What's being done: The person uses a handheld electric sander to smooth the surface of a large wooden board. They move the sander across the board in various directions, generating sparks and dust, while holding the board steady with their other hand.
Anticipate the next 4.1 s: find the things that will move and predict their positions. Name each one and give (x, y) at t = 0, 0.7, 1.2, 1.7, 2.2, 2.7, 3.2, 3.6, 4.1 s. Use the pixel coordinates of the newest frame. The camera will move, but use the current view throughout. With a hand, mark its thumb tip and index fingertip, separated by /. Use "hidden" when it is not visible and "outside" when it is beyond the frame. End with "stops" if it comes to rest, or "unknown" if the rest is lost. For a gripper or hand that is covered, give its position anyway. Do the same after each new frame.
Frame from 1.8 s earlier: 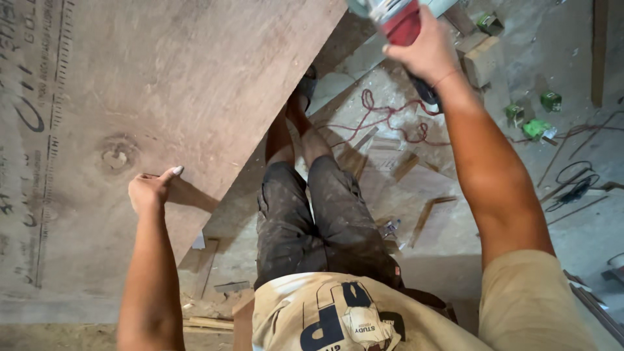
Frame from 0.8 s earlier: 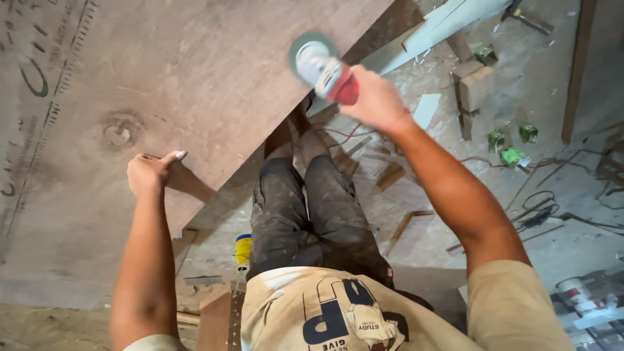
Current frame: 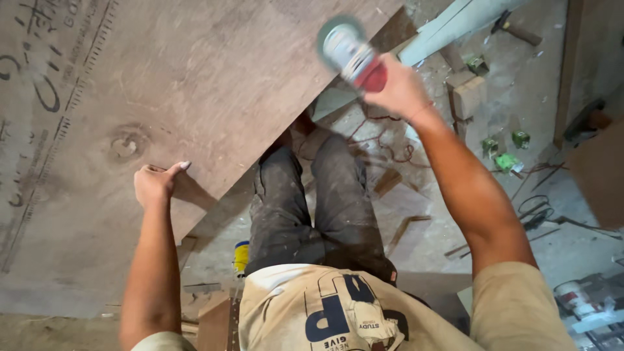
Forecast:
red and black corded electric sander: (369, 72) (430, 16) outside outside outside outside outside outside outside
left hand: (188, 166)/(166, 181) (225, 131)/(207, 141) (237, 125)/(210, 138) stops
right hand: (364, 95)/(378, 66) (415, 38)/(437, 8) (427, 24)/outside outside (440, 17)/outside outside (418, 1)/outside outside outside

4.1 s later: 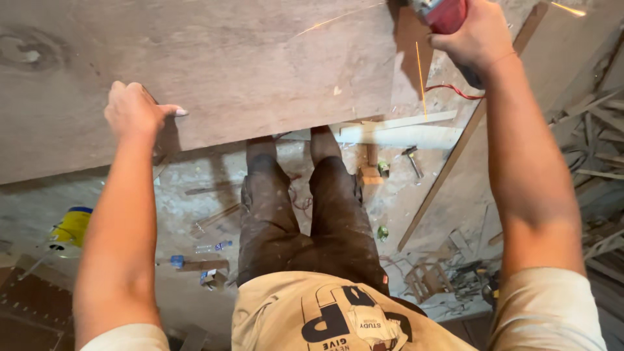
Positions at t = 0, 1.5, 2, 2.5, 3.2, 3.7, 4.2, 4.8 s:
red and black corded electric sander: (448, 20) (424, 11) outside outside outside outside outside outside
right hand: (435, 39)/(454, 2) (409, 37)/outside outside outside outside outside outside outside

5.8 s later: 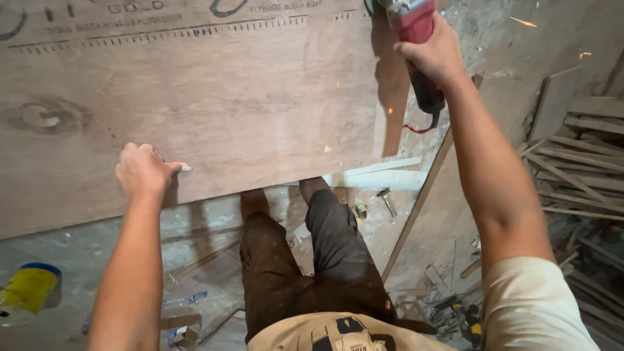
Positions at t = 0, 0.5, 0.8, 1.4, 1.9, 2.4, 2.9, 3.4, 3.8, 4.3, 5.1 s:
red and black corded electric sander: (417, 31) (398, 54) outside (442, 8) (345, 49) (362, 26) (348, 14) outside outside (253, 59) (440, 137)
left hand: (185, 166)/(157, 165) (187, 169)/(159, 165) (187, 168)/(160, 166) (186, 165)/(157, 162) (186, 167)/(157, 165) (186, 172)/(157, 162) (183, 167)/(154, 158) (183, 166)/(155, 159) (183, 168)/(153, 159) (184, 168)/(153, 159) (233, 209)/(222, 203)
right hand: (401, 50)/(417, 28) (398, 77)/(402, 39) (415, 5)/outside outside (350, 75)/(354, 45) (354, 37)/outside (346, 36)/outside outside (315, 19)/outside (251, 85)/(262, 50) (419, 142)/(436, 136)

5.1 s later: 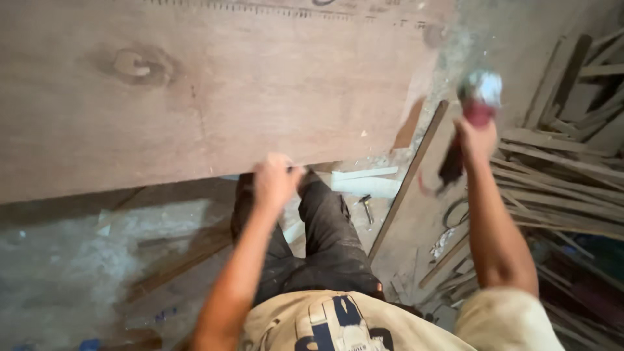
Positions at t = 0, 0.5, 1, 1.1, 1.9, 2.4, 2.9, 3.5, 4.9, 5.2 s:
red and black corded electric sander: (475, 117) (353, 67) (289, 25) (303, 16) (277, 21) outside (319, 22) (191, 19) outside outside
left hand: (303, 171)/(289, 167) (179, 161)/(166, 167) (171, 136)/(136, 144) (173, 136)/(137, 145) (162, 133)/(130, 142) (166, 136)/(133, 145) (168, 137)/(131, 146) (160, 146)/(129, 144) stops
right hand: (459, 120)/(469, 117) (336, 73)/(347, 60) (273, 36)/(296, 6) (286, 32)/(309, 8) (272, 43)/(290, 14) outside (305, 35)/(321, 9) (178, 42)/(197, 8) outside outside

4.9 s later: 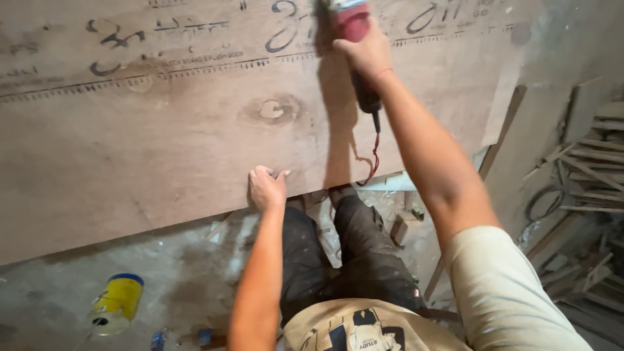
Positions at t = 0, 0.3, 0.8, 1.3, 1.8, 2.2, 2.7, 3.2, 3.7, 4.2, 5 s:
red and black corded electric sander: (355, 31) (390, 31) (346, 32) (346, 18) (389, 21) (355, 30) (457, 13) (485, 18) (417, 7) (522, 43) (501, 80)
left hand: (286, 173)/(269, 173) (288, 172)/(269, 173) (288, 171)/(269, 172) (288, 171)/(270, 173) (288, 170)/(272, 174) (285, 171)/(270, 175) (292, 166)/(276, 172) (356, 134)/(334, 132) (357, 133)/(336, 132) (356, 136)/(336, 136) (343, 138)/(324, 139)
right hand: (338, 43)/(362, 22) (373, 40)/(391, 29) (330, 46)/(351, 19) (328, 28)/(337, 18) (370, 27)/(379, 18) (346, 46)/(357, 14) (445, 22)/(450, 6) (473, 10)/(471, 9) (423, 23)/outside (519, 10)/(520, 17) (513, 50)/(507, 62)

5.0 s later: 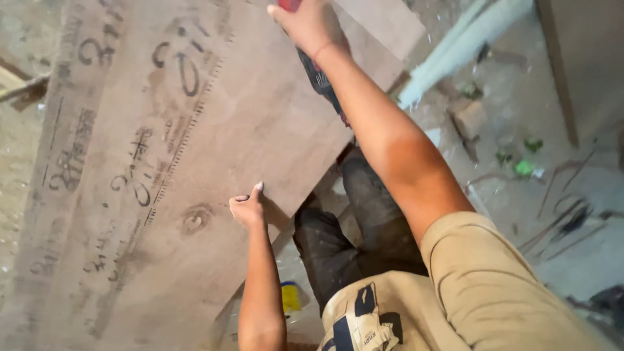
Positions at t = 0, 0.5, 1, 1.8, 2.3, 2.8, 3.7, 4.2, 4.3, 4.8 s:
red and black corded electric sander: (304, 39) (392, 107) (257, 26) (279, 29) (294, 17) (291, 38) (354, 170) (416, 131) (428, 123) (393, 148)
right hand: (273, 12)/(295, 8) (374, 111)/(391, 106) (233, 31)/(254, 13) (258, 42)/(281, 19) (270, 25)/(298, 6) (251, 6)/outside (351, 182)/(366, 162) unknown

